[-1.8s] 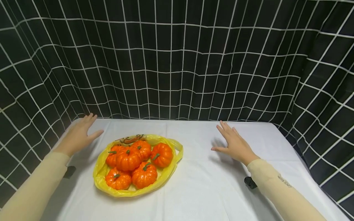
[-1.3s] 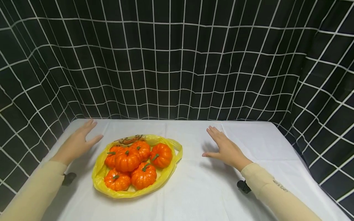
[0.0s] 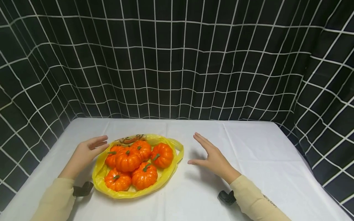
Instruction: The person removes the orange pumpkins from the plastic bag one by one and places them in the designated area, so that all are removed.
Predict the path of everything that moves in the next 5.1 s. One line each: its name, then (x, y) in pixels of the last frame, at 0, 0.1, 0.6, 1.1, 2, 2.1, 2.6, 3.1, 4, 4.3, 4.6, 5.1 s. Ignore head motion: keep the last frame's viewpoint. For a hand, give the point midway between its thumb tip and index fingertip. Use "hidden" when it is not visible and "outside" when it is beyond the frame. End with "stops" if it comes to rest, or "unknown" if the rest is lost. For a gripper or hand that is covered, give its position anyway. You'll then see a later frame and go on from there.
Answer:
small orange pumpkin: (162, 155) (162, 155) (162, 155) (162, 155) (162, 155) (162, 155) (161, 155) (164, 152) (182, 150) (192, 150) (198, 149) (202, 150)
right hand: (197, 145) (196, 144) (187, 144) (180, 145) (170, 150) (170, 150) (170, 150) (172, 147) (191, 146) (199, 145) (206, 145) (210, 145)

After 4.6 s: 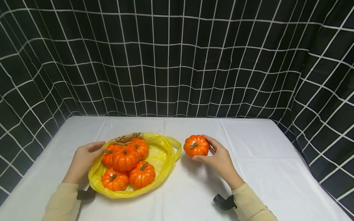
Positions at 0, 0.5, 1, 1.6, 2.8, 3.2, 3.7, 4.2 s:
small orange pumpkin: (196, 147) (200, 147) (201, 149) (202, 152) stops
right hand: (204, 143) (208, 143) (209, 144) (210, 146) (211, 147) (211, 142) (187, 148) (169, 150)

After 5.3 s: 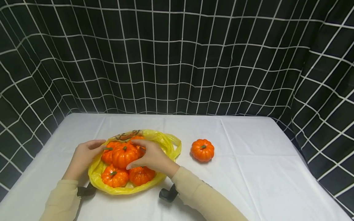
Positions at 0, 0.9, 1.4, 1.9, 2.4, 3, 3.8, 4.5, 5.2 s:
small orange pumpkin: (125, 155) (125, 155) (136, 150) (154, 150) (171, 147) (193, 143) (219, 143) (232, 146) (232, 150)
right hand: (140, 149) (137, 148) (148, 144) (165, 144) (181, 142) (201, 140) (225, 139) (238, 141) (237, 144)

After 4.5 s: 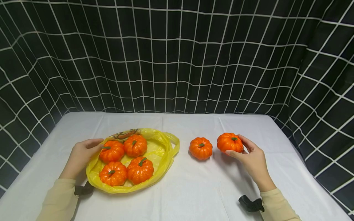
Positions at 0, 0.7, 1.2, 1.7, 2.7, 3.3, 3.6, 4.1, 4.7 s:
right hand: (236, 139) (236, 142) (234, 142) (233, 143) (230, 139) (207, 145) (194, 147) (178, 149) (157, 153)

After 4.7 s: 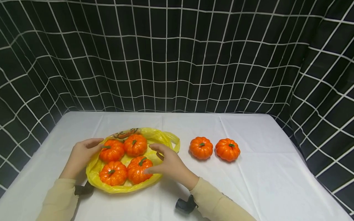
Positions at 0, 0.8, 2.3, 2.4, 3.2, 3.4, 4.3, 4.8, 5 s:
small orange pumpkin: (140, 170) (140, 170) (141, 165) (144, 161) (181, 153) (192, 153) (240, 154) (258, 152) (260, 152)
right hand: (157, 153) (148, 157) (152, 156) (155, 153) (189, 146) (199, 146) (244, 147) (262, 146) (264, 144)

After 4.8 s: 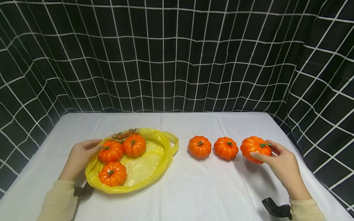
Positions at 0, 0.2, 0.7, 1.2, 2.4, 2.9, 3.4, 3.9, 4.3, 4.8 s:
right hand: (259, 143) (261, 142) (261, 141) (258, 139) (259, 139) (252, 131) (210, 135) (182, 139) (169, 140) (155, 141)

